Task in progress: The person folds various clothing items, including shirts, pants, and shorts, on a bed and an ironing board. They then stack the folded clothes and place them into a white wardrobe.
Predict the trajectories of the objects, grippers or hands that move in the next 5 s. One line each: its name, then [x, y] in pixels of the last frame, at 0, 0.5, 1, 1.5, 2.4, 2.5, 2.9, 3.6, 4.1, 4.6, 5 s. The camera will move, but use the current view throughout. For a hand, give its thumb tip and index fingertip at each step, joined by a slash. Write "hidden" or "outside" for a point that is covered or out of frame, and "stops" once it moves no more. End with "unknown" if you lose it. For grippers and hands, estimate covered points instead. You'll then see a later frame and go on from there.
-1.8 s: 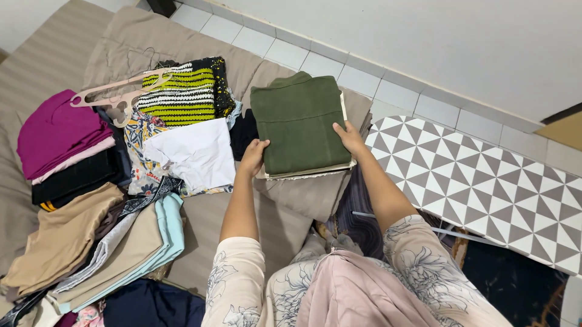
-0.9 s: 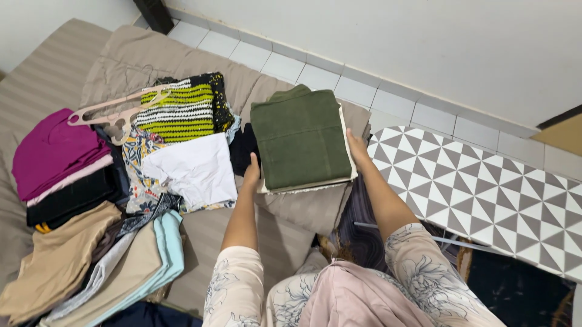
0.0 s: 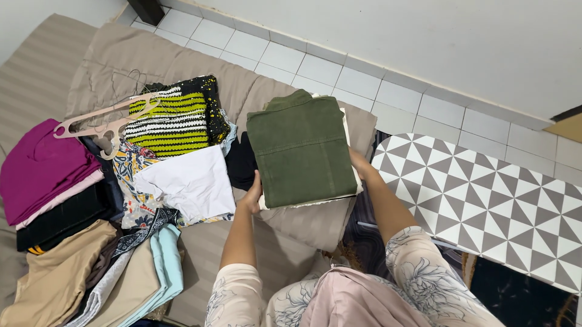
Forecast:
folded olive green clothes: [301, 150] [301, 152] [304, 153] [307, 154] [304, 153] [305, 155] [301, 157] [299, 160] [306, 160] [400, 196] outside
stack of folded cream clothes: [309, 202] [309, 203] [310, 207] [311, 208] [308, 208] [309, 208] [307, 210] [306, 213] [310, 220] [370, 262] outside
small black cloth: [240, 162] [240, 162] [238, 159] [213, 169] [211, 176] [216, 176] [223, 185] [223, 185] [223, 185] [223, 185] hidden
left hand: [258, 171]/[275, 182] [249, 164]/[270, 170] [248, 157]/[258, 170] [183, 158]/[195, 159] [232, 183]/[229, 183] [246, 178]/[240, 179] [259, 159]/[270, 165] [248, 163]/[269, 165] [261, 153]/[274, 156] [356, 171]/[366, 172] outside
right hand: [343, 143]/[338, 148] [342, 146]/[336, 150] [347, 145]/[339, 149] [346, 147]/[340, 149] [344, 146]/[339, 150] [344, 146]/[339, 150] [340, 146]/[333, 148] [347, 143]/[334, 149] [358, 146]/[342, 148] [483, 213]/[448, 196] outside

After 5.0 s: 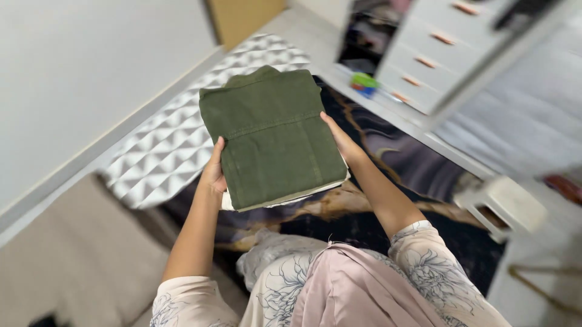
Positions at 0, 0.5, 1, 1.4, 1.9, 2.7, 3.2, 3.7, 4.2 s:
folded olive green clothes: [271, 138] [490, 168] outside outside outside outside outside outside outside
stack of folded cream clothes: [289, 199] [442, 221] outside outside outside outside outside outside outside
left hand: [220, 138]/[241, 138] [448, 129]/[454, 144] outside outside outside outside outside outside outside
right hand: [323, 114]/[306, 120] [576, 192]/[538, 180] outside outside outside outside outside outside outside

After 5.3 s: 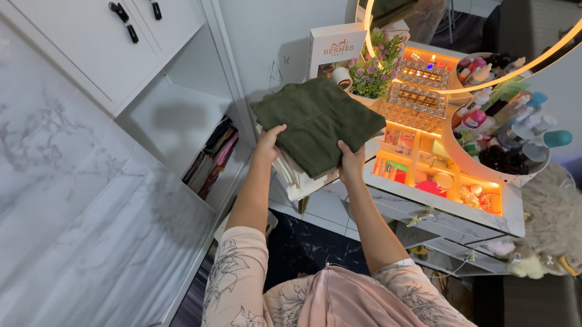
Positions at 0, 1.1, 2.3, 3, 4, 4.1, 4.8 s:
folded olive green clothes: [317, 124] [266, 119] [311, 40] [327, 15] outside outside outside
left hand: [284, 125]/[280, 118] [238, 122]/[209, 93] [283, 67]/[260, 34] [295, 43]/[280, 7] outside outside outside
right hand: [341, 143]/[352, 133] [297, 138]/[304, 122] [330, 91]/[343, 77] [339, 79]/[348, 70] outside outside outside

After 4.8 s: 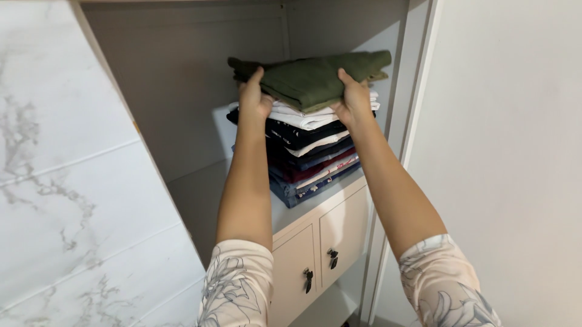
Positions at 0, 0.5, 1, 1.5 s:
folded olive green clothes: [309, 80] [293, 79] [297, 81] [266, 81]
left hand: [259, 67]/[257, 67] [236, 70]/[246, 73] [255, 73]/[244, 72] [235, 108]/[209, 100]
right hand: [342, 70]/[345, 65] [345, 66]/[337, 74] [350, 80]/[347, 90] [327, 123]/[344, 110]

